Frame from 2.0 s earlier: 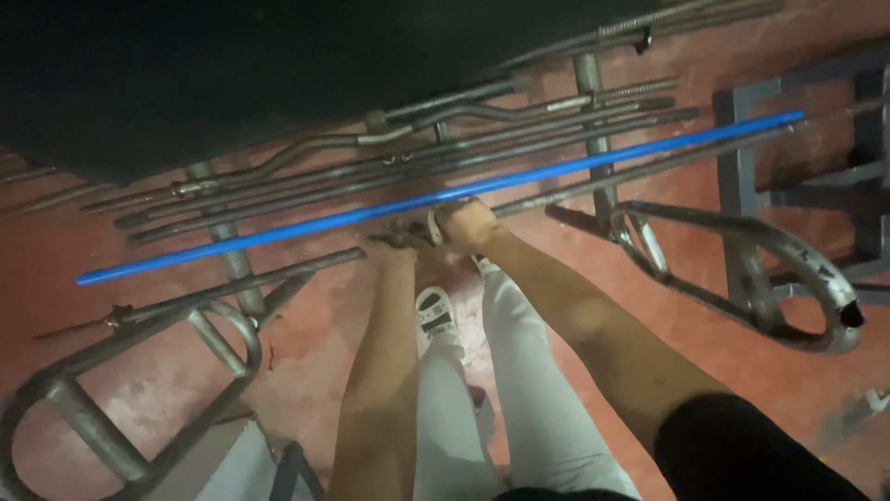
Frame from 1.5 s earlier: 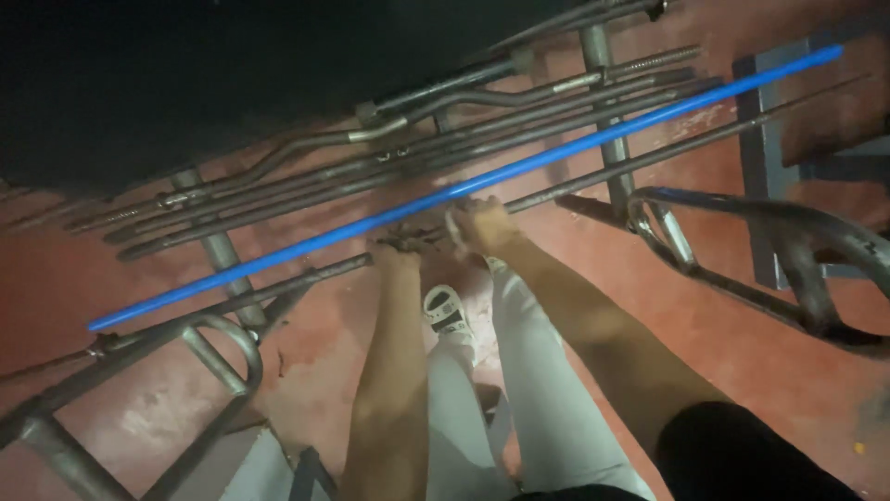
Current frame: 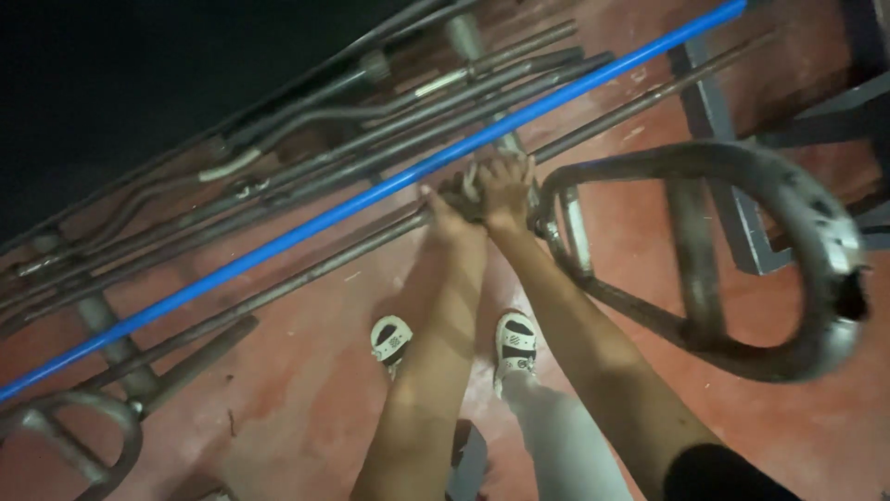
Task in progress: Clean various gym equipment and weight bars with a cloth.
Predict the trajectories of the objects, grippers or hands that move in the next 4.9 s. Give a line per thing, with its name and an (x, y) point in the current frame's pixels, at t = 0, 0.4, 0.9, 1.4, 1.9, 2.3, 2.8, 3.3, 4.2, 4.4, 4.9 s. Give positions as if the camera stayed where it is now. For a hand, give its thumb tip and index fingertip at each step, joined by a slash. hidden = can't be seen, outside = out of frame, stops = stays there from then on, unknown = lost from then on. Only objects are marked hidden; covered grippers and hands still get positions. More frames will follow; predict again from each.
light beige cloth: (476, 181) (520, 159) (624, 209) (697, 116) (638, 120) (595, 167) (630, 155) (650, 154) (761, 112) (737, 117) (738, 190)
brown cloth: (453, 199) (480, 167) (582, 219) (685, 160) (556, 153) (565, 181) (572, 207) (592, 195) (635, 161) (687, 135) (803, 246)
left hand: (401, 200)/(427, 180) (453, 158)/(476, 145) (598, 209)/(580, 209) (698, 175)/(678, 157) (567, 165)/(548, 137) (572, 185)/(560, 175) (601, 169)/(586, 164) (631, 163)/(611, 149) (641, 169)/(627, 144) (684, 158)/(666, 116) (800, 301)/(752, 215)
right hand: (479, 188)/(481, 169) (517, 192)/(520, 175) (627, 237)/(617, 208) (693, 144)/(684, 138) (639, 140)/(628, 122) (585, 193)/(580, 185) (631, 167)/(629, 154) (675, 149)/(670, 135) (764, 123)/(770, 100) (754, 131)/(756, 99) (736, 256)/(692, 194)

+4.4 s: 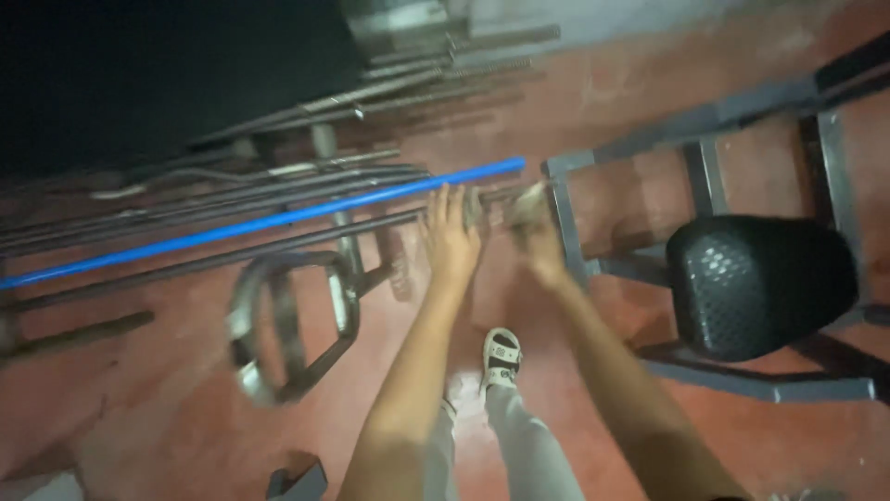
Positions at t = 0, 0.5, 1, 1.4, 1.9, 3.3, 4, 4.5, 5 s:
light beige cloth: (528, 205) (373, 271) outside outside outside outside outside outside outside
brown cloth: (471, 209) (310, 329) outside outside outside outside outside outside outside
left hand: (469, 227)/(456, 188) (323, 369)/(260, 298) outside outside outside outside outside outside outside
right hand: (537, 220)/(544, 195) (368, 322)/(344, 265) outside outside outside outside outside outside outside

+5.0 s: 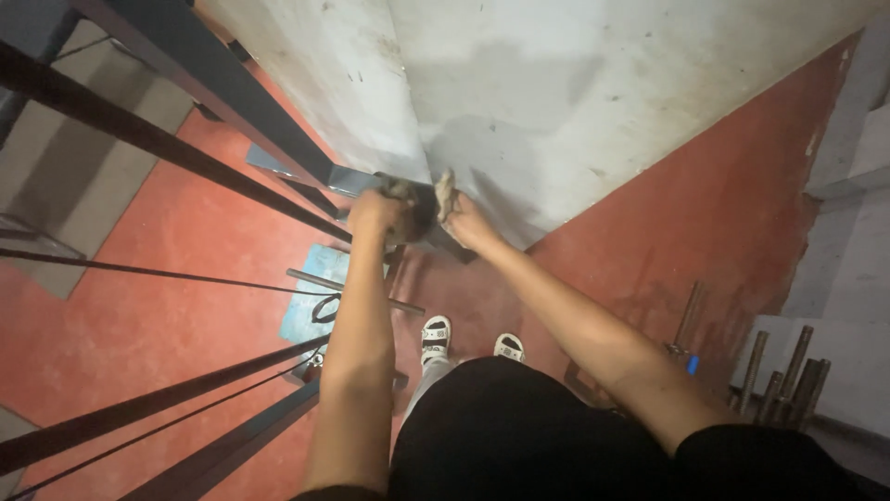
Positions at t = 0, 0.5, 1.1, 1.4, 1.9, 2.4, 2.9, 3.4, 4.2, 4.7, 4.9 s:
light beige cloth: (445, 195) (457, 190) (463, 191) (478, 175) (482, 175) (484, 197) (508, 177) (531, 186) (547, 209) (549, 185) (564, 186)
brown cloth: (396, 192) (450, 246) (450, 282) (464, 273) (459, 277) (439, 239) (468, 268) (492, 264) (503, 267) (496, 275) (492, 280)
black leather weightlifting belt: (413, 210) (454, 225) (470, 231) (470, 214) (474, 220) (481, 242) (498, 251) (518, 239) (532, 230) (543, 242) (551, 240)
left hand: (411, 200)/(384, 189) (449, 216)/(454, 203) (462, 244)/(469, 243) (454, 199)/(474, 211) (462, 199)/(476, 208) (435, 171)/(472, 181) (473, 179)/(517, 195) (517, 176)/(540, 179) (530, 189)/(553, 207) (545, 232)/(562, 238) (547, 243)/(561, 246)
right hand: (443, 214)/(434, 196) (461, 189)/(464, 190) (462, 192)/(472, 181) (471, 194)/(482, 179) (477, 178)/(490, 167) (480, 208)/(491, 190) (496, 199)/(513, 186) (532, 198)/(546, 176) (544, 214)/(556, 202) (541, 196)/(551, 159) (547, 181)/(567, 156)

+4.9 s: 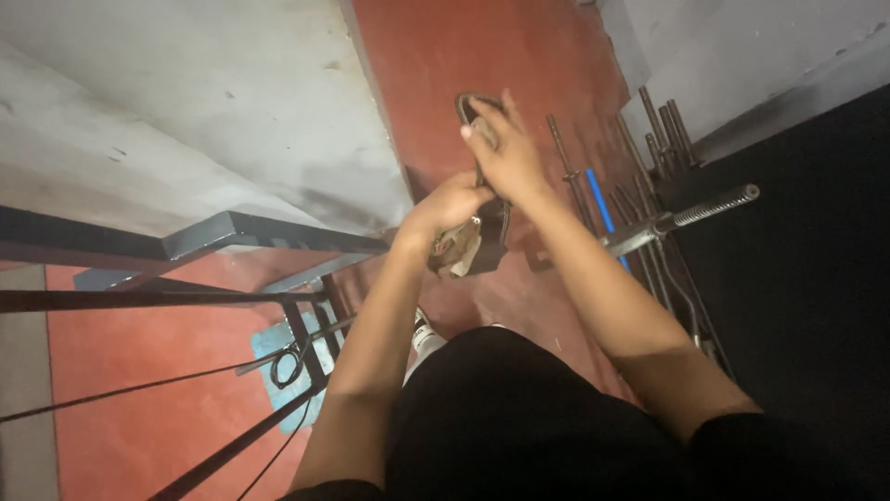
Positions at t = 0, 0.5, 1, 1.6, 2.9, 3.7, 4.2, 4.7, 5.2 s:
light beige cloth: (483, 132) (511, 140) (539, 148) (499, 174) (571, 183) (603, 251) (619, 289) hidden hidden
brown cloth: (458, 248) (470, 244) (481, 211) (468, 241) (524, 211) (568, 248) (590, 288) (624, 414) (609, 403)
black leather weightlifting belt: (487, 188) (484, 174) (500, 145) (479, 166) (552, 122) (633, 182) (643, 207) (707, 382) (722, 416)
left hand: (490, 192)/(502, 188) (494, 187)/(507, 184) (489, 127)/(500, 138) (482, 178)/(492, 172) (546, 147)/(554, 149) (623, 157)/(623, 167) (675, 227)/(665, 252) (703, 449)/(710, 435) (683, 432)/(681, 404)
right hand: (466, 135)/(472, 104) (485, 130)/(486, 108) (518, 145)/(529, 135) (516, 180)/(518, 145) (596, 162)/(613, 137) (631, 240)/(642, 229) (633, 291)/(653, 279) (711, 360)/(753, 358) (732, 404)/(728, 385)

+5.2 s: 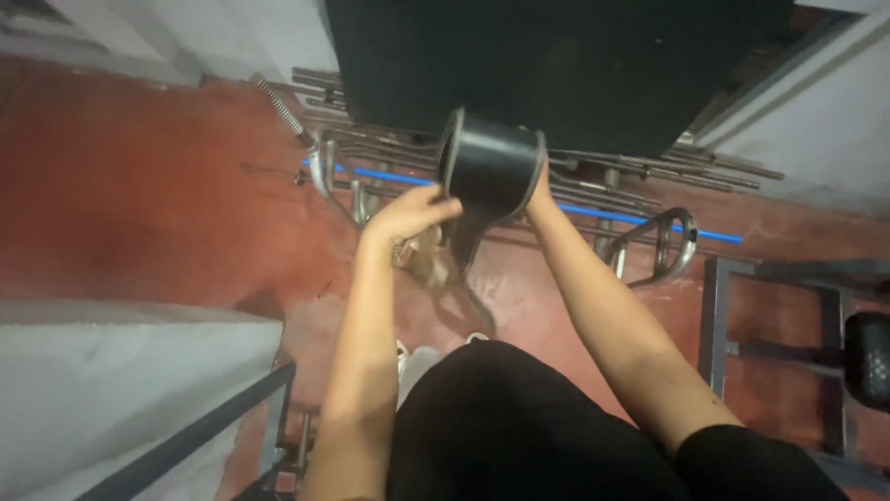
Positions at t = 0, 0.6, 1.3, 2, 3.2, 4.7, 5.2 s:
light beige cloth: hidden (487, 192) (509, 177) (570, 234) (490, 274) (541, 273) (515, 250)
brown cloth: (424, 260) (454, 181) (458, 214) (482, 253) (456, 255) (527, 233) (516, 245)
black leather weightlifting belt: (491, 167) (443, 100) (448, 148) (481, 216) (471, 239) (400, 210) (400, 210)
left hand: (461, 214)/(455, 200) (429, 119)/(427, 150) (436, 158)/(446, 174) (444, 213)/(473, 219) (431, 228)/(445, 225) (514, 232)/(505, 224) (498, 259)/(506, 221)
right hand: (503, 149)/(489, 144) (489, 172)/(492, 153) (496, 175)/(510, 155) (542, 231)/(543, 225) (481, 239)/(473, 229) (544, 242)/(548, 240) (519, 245)/(520, 234)

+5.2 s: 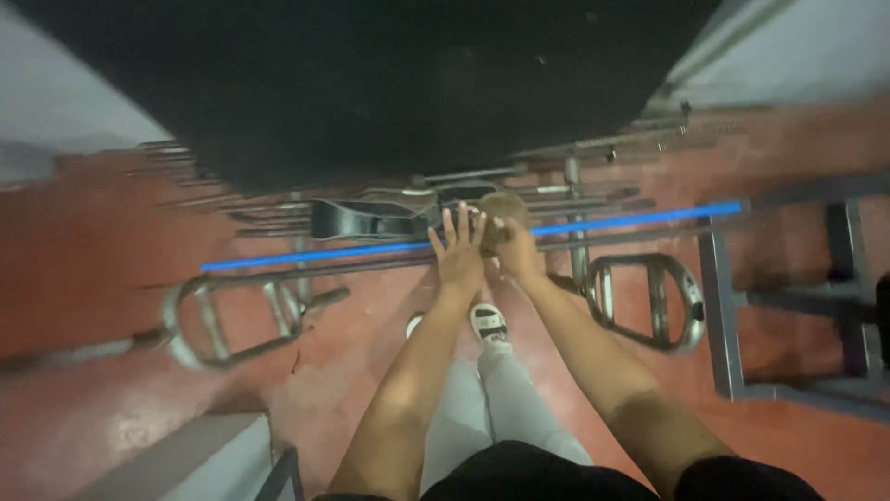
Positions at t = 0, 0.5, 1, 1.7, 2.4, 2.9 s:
light beige cloth: (501, 239) (398, 284) (232, 458) outside outside outside
left hand: (484, 257)/(482, 215) (404, 314)/(386, 283) (293, 457)/(239, 452) outside outside outside
right hand: (504, 234)/(502, 221) (400, 288)/(386, 271) (239, 466)/(207, 454) outside outside outside

